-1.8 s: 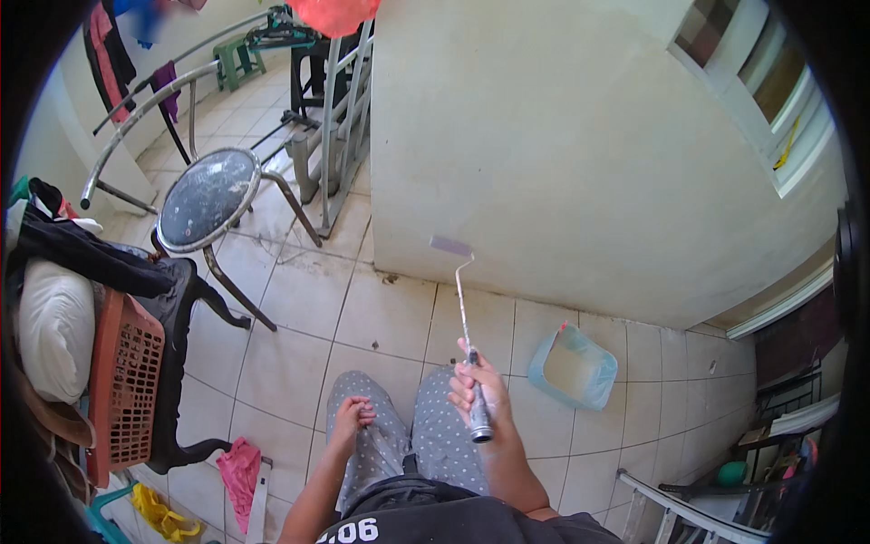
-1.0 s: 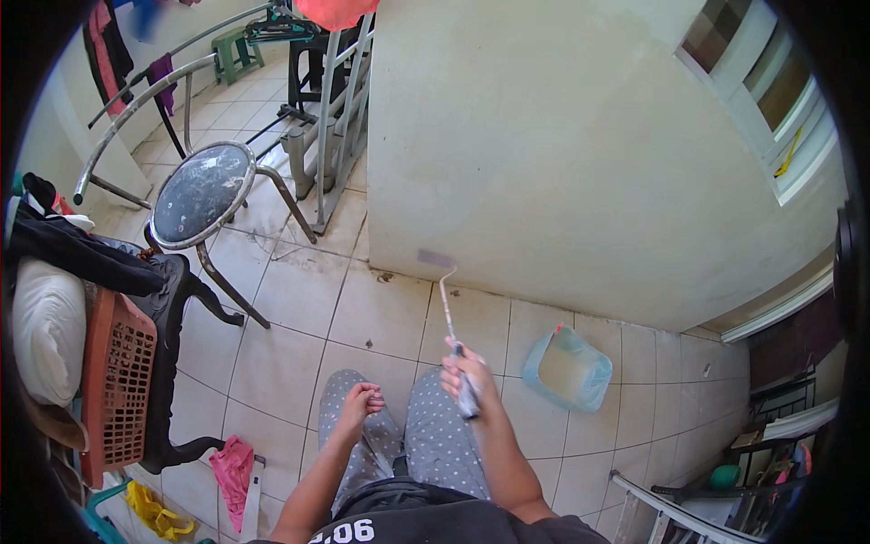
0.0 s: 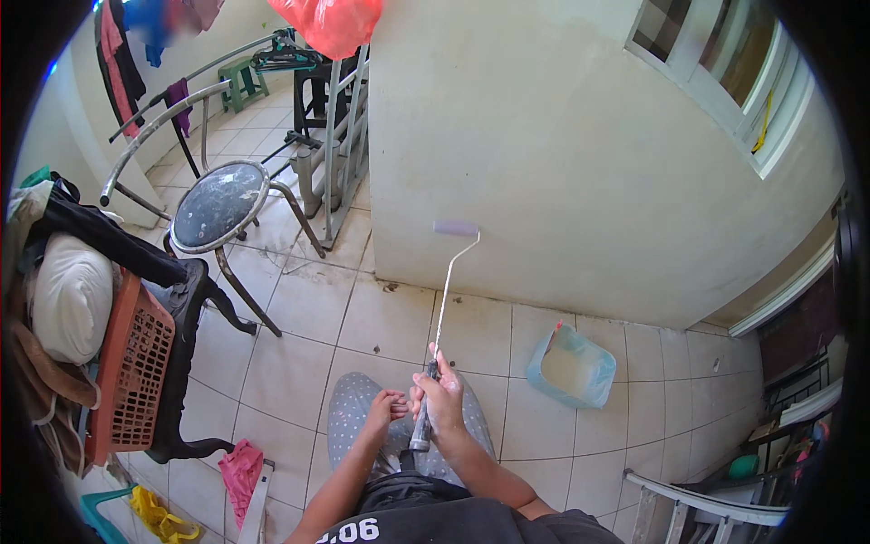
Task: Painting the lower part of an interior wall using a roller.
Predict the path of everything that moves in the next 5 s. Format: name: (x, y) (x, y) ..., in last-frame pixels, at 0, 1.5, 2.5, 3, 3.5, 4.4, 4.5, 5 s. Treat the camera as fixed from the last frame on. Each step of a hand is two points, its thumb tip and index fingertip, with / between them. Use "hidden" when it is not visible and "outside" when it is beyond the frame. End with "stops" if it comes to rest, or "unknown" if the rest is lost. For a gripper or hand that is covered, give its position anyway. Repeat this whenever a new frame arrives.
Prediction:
long-handled paint roller: (440, 318) (513, 298) (524, 276) (527, 337) (563, 296) (449, 351) (441, 342) (409, 317)
left hand: (396, 396)/(402, 394) (400, 395)/(405, 393) (397, 398)/(402, 395) (400, 400)/(403, 398) (412, 400)/(417, 398) (409, 386)/(415, 384) (412, 375)/(421, 375) (408, 276)/(423, 283)
right hand: (417, 374)/(434, 346) (496, 375)/(485, 385) (515, 349)/(511, 359) (522, 390)/(514, 408) (551, 365)/(542, 381) (459, 380)/(456, 394) (442, 373)/(444, 383) (391, 345)/(398, 344)

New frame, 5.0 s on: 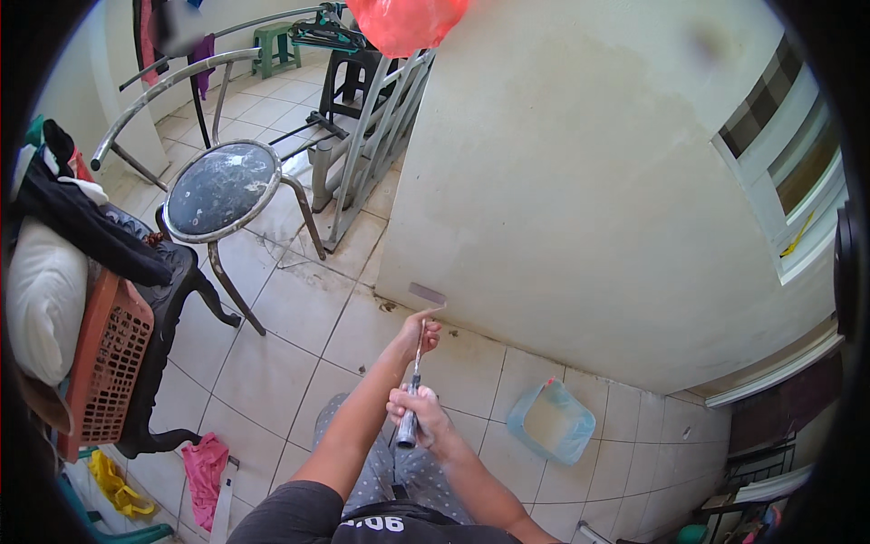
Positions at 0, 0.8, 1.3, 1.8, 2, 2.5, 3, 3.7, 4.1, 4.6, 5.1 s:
long-handled paint roller: (417, 358) (467, 353) (441, 351) (449, 352) (458, 359) (504, 361) (504, 365) (525, 366) (487, 365) (516, 375) (506, 376)
left hand: (423, 307)/(437, 318) (481, 314)/(481, 298) (456, 313)/(462, 293) (476, 321)/(491, 285) (478, 321)/(479, 293) (503, 320)/(501, 286) (505, 319)/(505, 281) (523, 323)/(521, 292) (486, 316)/(483, 291) (530, 308)/(536, 288) (513, 305)/(515, 296)
right hand: (397, 391)/(404, 390) (462, 417)/(463, 410) (426, 408)/(433, 402) (370, 466)/(398, 441) (412, 468)/(428, 447) (503, 470)/(500, 449) (513, 465)/(500, 443) (575, 473)/(538, 454) (496, 426)/(489, 425) (496, 464)/(492, 458) (509, 432)/(505, 439)

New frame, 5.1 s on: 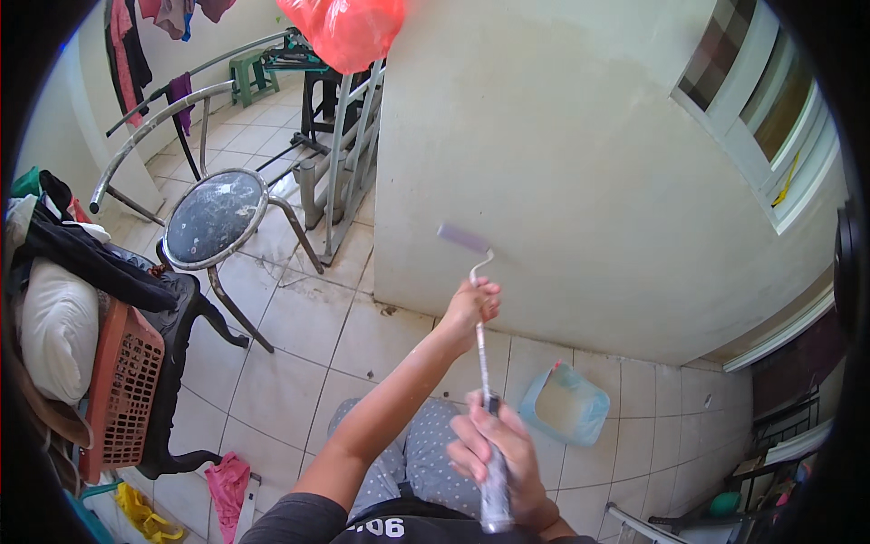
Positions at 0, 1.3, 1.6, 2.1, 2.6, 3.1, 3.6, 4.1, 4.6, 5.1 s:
long-handled paint roller: (483, 358) (547, 375) (592, 445) (577, 463) (585, 442) (594, 443) (603, 434) (600, 434) (609, 439) (615, 427)
left hand: (486, 289)/(487, 280) (483, 375)/(498, 365) (432, 404)/(444, 400) (432, 415)/(441, 412) (405, 420)/(413, 417) (402, 421)/(410, 418) (396, 425)/(404, 421) (397, 425)/(406, 422) (390, 426)/(398, 423) (383, 428)/(391, 425)
right hand: (483, 410)/(480, 418) (517, 464)/(515, 474) (561, 512)/(564, 518) (577, 502)/(583, 500) (590, 465)/(590, 465) (599, 477)/(602, 476) (616, 452)/(619, 453) (617, 448)/(619, 448) (631, 452)/(633, 451) (630, 446)/(632, 447)

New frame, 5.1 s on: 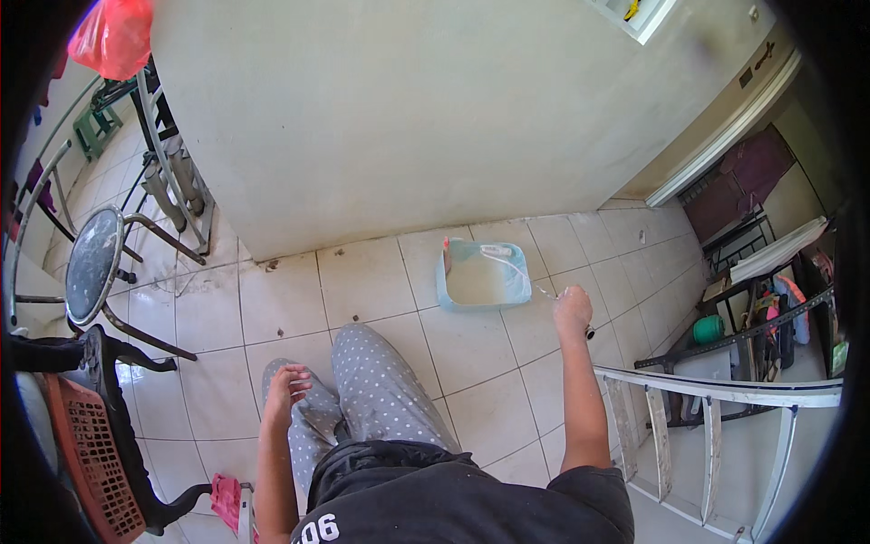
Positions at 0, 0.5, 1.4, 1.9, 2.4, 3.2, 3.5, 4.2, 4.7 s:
long-handled paint roller: (536, 284) (522, 286) (528, 277) (526, 278) (530, 279) (527, 260) (532, 261) (529, 249) (525, 261)
right hand: (562, 299)/(564, 299) (547, 298)/(549, 299) (560, 288)/(563, 290) (558, 288)/(562, 292) (564, 294)/(571, 292) (565, 257)/(571, 260) (569, 265)/(574, 266) (565, 239)/(569, 241) (565, 255)/(567, 259)

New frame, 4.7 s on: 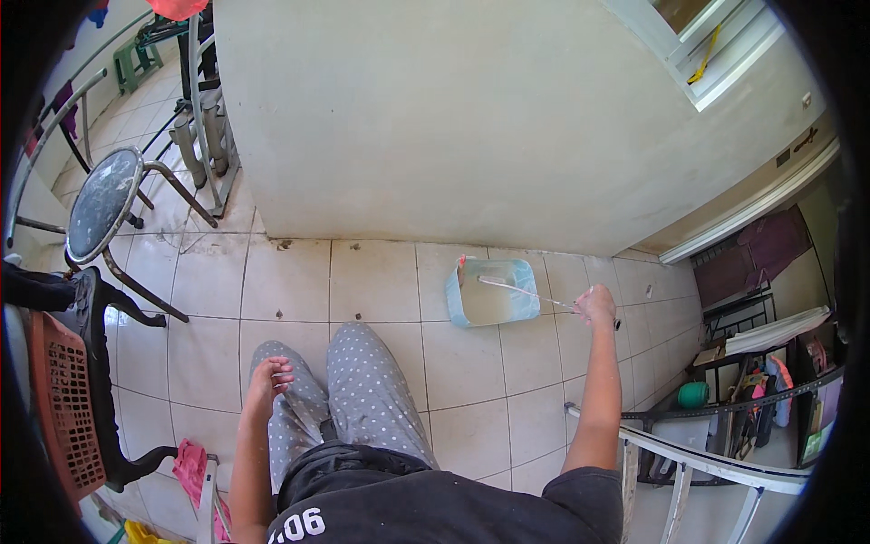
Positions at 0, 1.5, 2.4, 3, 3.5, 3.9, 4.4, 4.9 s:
long-handled paint roller: (541, 298) (351, 242) (323, 220) (367, 226) (268, 144) (273, 207) (267, 229) (254, 177)
left hand: (276, 365)/(284, 361) (258, 373)/(266, 367) (246, 374)/(255, 368) (245, 377)/(255, 371) (240, 367)/(248, 361) (248, 373)/(257, 369) stops
right hand: (581, 300)/(581, 304) (386, 314)/(403, 324) (364, 294)/(376, 301) (385, 310)/(396, 320) (289, 245)/(303, 264) (275, 305)/(282, 322) (267, 320)/(273, 339) (248, 285)/(249, 309)

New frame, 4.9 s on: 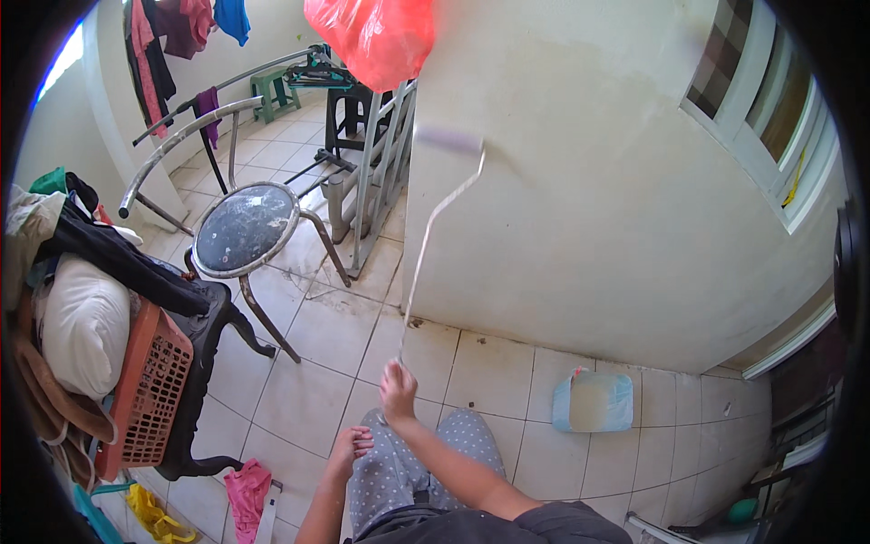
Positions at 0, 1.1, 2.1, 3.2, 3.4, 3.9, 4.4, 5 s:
long-handled paint roller: (419, 265) (429, 230) (404, 365) (384, 355) (389, 354) (375, 340) (387, 338) (399, 352)
left hand: (357, 433)/(367, 431) (373, 435)/(385, 433) (370, 434)/(379, 434) (369, 429)/(367, 397) (378, 431)/(371, 396) (345, 464)/(344, 397) (358, 461)/(360, 407) (387, 436)/(392, 444)
right hand: (394, 361)/(388, 381) (411, 332)/(410, 353) (392, 402)/(381, 421) (355, 398)/(359, 406) (362, 393)/(366, 405) (331, 400)/(335, 416) (346, 401)/(354, 414) (395, 409)/(402, 420)

